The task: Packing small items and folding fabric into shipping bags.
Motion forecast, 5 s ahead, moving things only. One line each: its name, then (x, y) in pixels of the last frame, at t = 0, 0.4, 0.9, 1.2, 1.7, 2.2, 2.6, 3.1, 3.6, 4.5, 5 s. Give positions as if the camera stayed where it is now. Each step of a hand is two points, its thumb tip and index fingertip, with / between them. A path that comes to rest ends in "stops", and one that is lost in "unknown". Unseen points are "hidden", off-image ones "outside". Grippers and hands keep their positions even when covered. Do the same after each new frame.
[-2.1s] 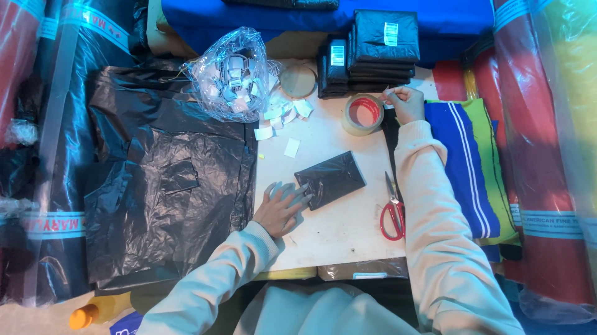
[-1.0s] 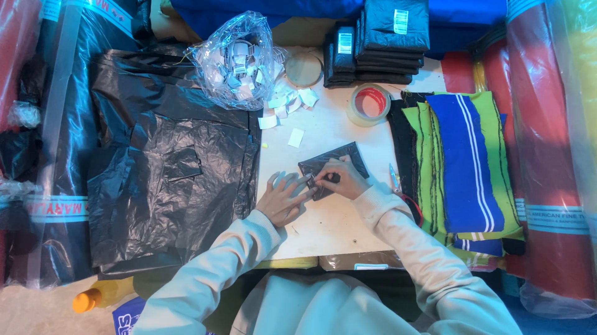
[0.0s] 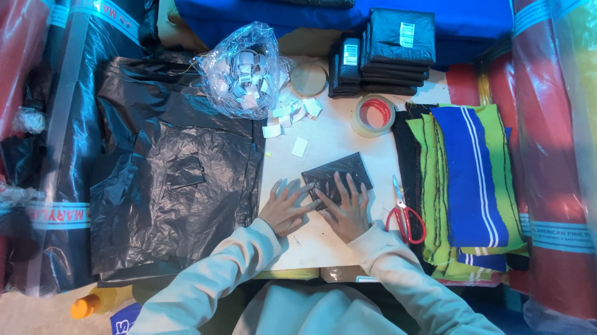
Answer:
left hand: (302, 218)/(315, 205) (302, 217)/(313, 206) (302, 219)/(314, 207) (301, 219)/(315, 206) (302, 218)/(316, 204) (301, 219)/(315, 205) (302, 218)/(315, 205) (301, 217)/(318, 202) (295, 198)/(294, 184) (295, 186)/(308, 183) (330, 170)/(337, 149)
right hand: (320, 210)/(315, 192) (314, 204)/(314, 184) (317, 204)/(317, 191) (313, 203)/(317, 191) (313, 205)/(316, 190) (316, 202)/(318, 193) (318, 209)/(318, 199) (320, 211)/(323, 201) (346, 193)/(352, 174) (370, 194)/(365, 192) (338, 174)/(338, 157)

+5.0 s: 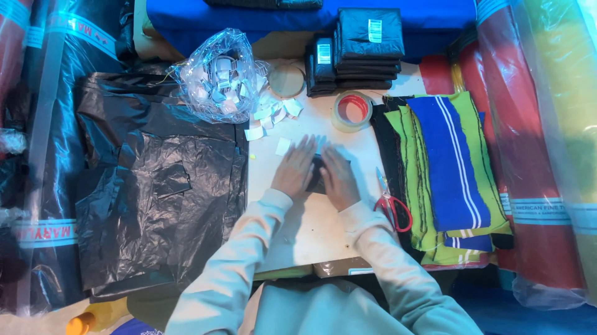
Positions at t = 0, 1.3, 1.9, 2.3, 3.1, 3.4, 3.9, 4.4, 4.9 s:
white barcode sticker: hidden hidden hidden hidden (291, 152) (313, 185) stops
left hand: (314, 166)/(318, 144) (308, 206)/(292, 165) (234, 97)/(233, 88) (234, 89)/(234, 90) (284, 149)/(283, 154) (309, 181)/(307, 188) (310, 183)/(309, 184) (309, 183)/(309, 183) (311, 181)/(307, 177)
right hand: (322, 168)/(320, 152) (326, 180)/(335, 155) (326, 179)/(334, 157) (327, 178)/(334, 157) (328, 177)/(336, 157) (330, 182)/(336, 168) (316, 191)/(319, 178) (318, 179)/(319, 179) (317, 181)/(318, 180)

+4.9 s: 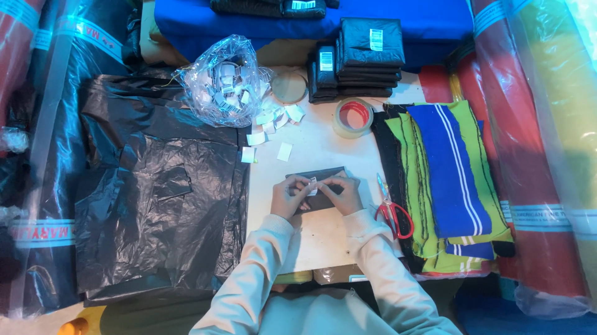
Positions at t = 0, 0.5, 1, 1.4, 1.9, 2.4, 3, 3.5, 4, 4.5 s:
white sticker backing paper: hidden hidden hidden hidden hidden hidden hidden hidden (324, 173) (361, 162)
left hand: (313, 185)/(309, 181) (313, 187)/(312, 181) (314, 187)/(312, 180) (314, 188)/(313, 180) (313, 187)/(313, 180) (313, 187)/(313, 179) (314, 187)/(311, 183) (310, 187)/(309, 186) (304, 187)/(302, 191) (311, 184)/(307, 180)
right hand: (319, 185)/(319, 185) (324, 179)/(320, 182) (322, 182)/(319, 181) (323, 182)/(320, 183) (322, 183)/(319, 184) (320, 184)/(319, 183) (319, 186)/(320, 183) (316, 189)/(319, 187) (332, 171)/(333, 172) (331, 191)/(342, 176)

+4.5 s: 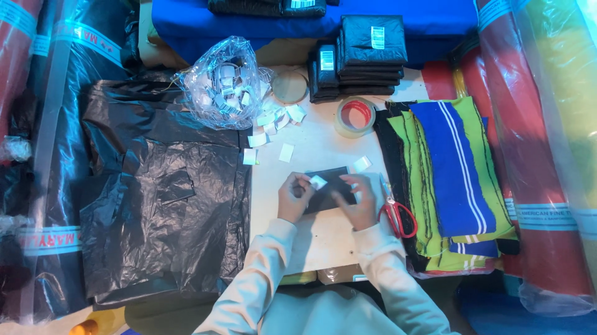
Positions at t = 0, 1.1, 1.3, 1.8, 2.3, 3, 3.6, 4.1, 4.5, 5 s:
white barcode sticker: (317, 182) (333, 183) (332, 185) (322, 189) stops
left hand: (312, 185)/(308, 181) (325, 211)/(302, 171) (325, 212)/(304, 171) (319, 208)/(298, 171) stops
right hand: (333, 193)/(343, 177) (334, 182)/(335, 180) (334, 186)/(335, 181) (324, 192)/(321, 164) (323, 193)/(323, 167) (323, 194)/(324, 177) (323, 204)/(319, 191) (321, 201)/(315, 184) (321, 200)/(327, 174) (320, 203)/(317, 184)

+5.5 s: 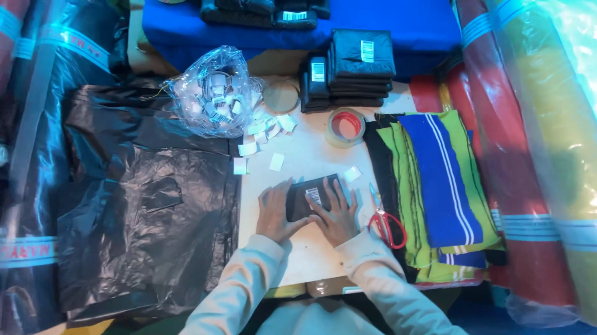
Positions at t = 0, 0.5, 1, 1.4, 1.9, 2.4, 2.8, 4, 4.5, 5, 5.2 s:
left hand: (308, 220)/(291, 178) (309, 219)/(290, 178) (310, 219)/(289, 179) (312, 217)/(318, 201) (311, 220)/(320, 204) stops
right hand: (310, 217)/(305, 198) (311, 218)/(305, 201) (316, 218)/(313, 200) (330, 243)/(341, 216) (325, 242)/(340, 213) (325, 242)/(339, 213) (329, 241)/(340, 213) (325, 205)/(335, 182) (323, 206)/(335, 182) (322, 205)/(331, 181) (321, 205)/(324, 182)

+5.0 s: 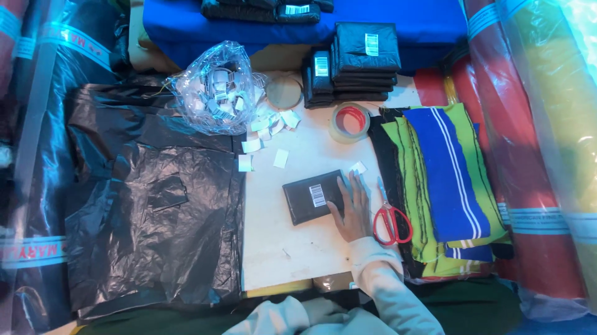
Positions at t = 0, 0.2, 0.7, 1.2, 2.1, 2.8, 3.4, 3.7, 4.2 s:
small black plastic-wrapped package: (316, 197) (316, 197) (316, 197) (319, 198) (373, 44) stops
white barcode sticker: (317, 195) (317, 195) (317, 195) (317, 198) (374, 42) stops
black plastic wrapping sheet: (182, 200) (182, 200) (182, 200) (182, 200) (182, 200) (182, 200) (181, 201) (192, 184) (281, 197)
right hand: (328, 203)/(337, 179) (327, 203)/(330, 180) (314, 203)/(311, 181) (331, 194)/(344, 176) (383, 44)/(404, 23) (311, 180)/(315, 163) (315, 219)/(316, 199) (317, 216)/(317, 201) (325, 205)/(335, 194)

